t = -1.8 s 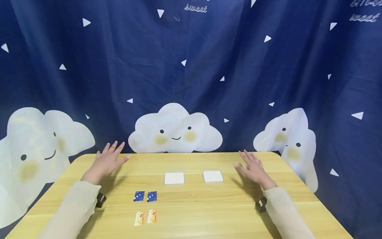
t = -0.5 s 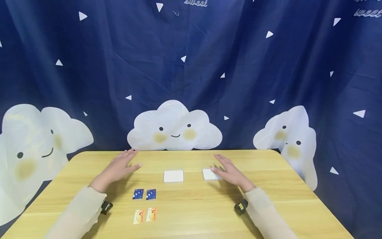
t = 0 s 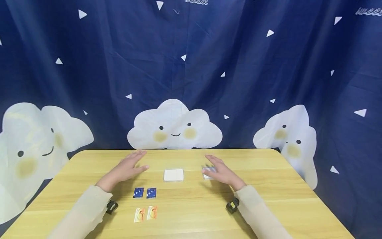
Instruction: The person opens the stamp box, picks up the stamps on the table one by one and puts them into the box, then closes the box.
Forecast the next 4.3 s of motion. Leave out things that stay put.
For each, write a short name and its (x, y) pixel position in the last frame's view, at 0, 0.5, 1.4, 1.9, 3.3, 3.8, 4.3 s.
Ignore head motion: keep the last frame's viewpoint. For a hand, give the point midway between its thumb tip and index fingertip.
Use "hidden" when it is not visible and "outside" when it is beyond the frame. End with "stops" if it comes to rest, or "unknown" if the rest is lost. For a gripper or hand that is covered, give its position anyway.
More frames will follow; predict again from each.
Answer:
left hand: (145, 159) (154, 162) (165, 169) (165, 174) stops
right hand: (204, 163) (191, 164) (181, 172) (182, 174) (181, 177) stops

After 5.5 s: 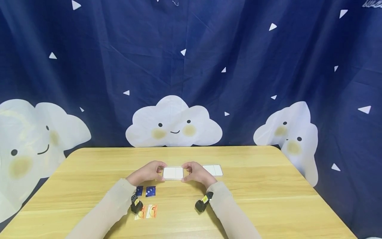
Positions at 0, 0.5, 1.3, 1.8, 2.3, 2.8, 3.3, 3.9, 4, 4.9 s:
left hand: (164, 176) (166, 178) (165, 177) (165, 176) (164, 174) (165, 175) (164, 174) (164, 173) (164, 172) (163, 161)

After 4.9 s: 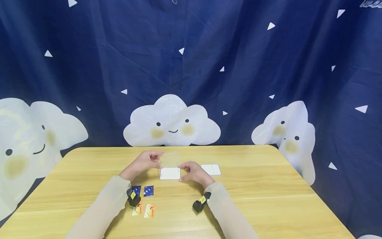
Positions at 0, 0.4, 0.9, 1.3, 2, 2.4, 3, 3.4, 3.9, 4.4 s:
left hand: (161, 160) (162, 155) (164, 150) (163, 150) (163, 155) (163, 157) stops

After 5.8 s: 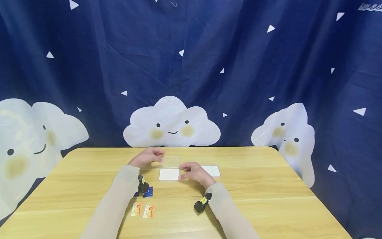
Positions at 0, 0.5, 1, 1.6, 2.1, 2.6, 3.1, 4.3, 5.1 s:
left hand: (162, 158) (165, 156) (166, 156) (174, 156) (184, 159) (193, 163) (198, 167) (202, 172) (202, 173)
right hand: (177, 174) (182, 170) (192, 169) (211, 169) (218, 168) (219, 170) stops

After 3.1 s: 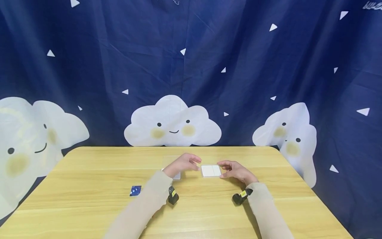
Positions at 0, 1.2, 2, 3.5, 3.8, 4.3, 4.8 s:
left hand: (199, 166) (203, 172) stops

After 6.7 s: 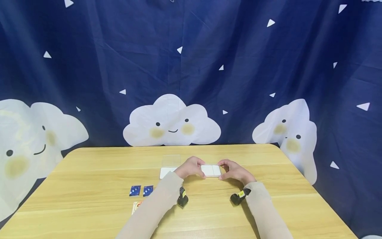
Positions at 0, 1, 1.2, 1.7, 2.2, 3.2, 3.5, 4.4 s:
left hand: (204, 174) (204, 172) (204, 171) (203, 170) (202, 163) (200, 158) stops

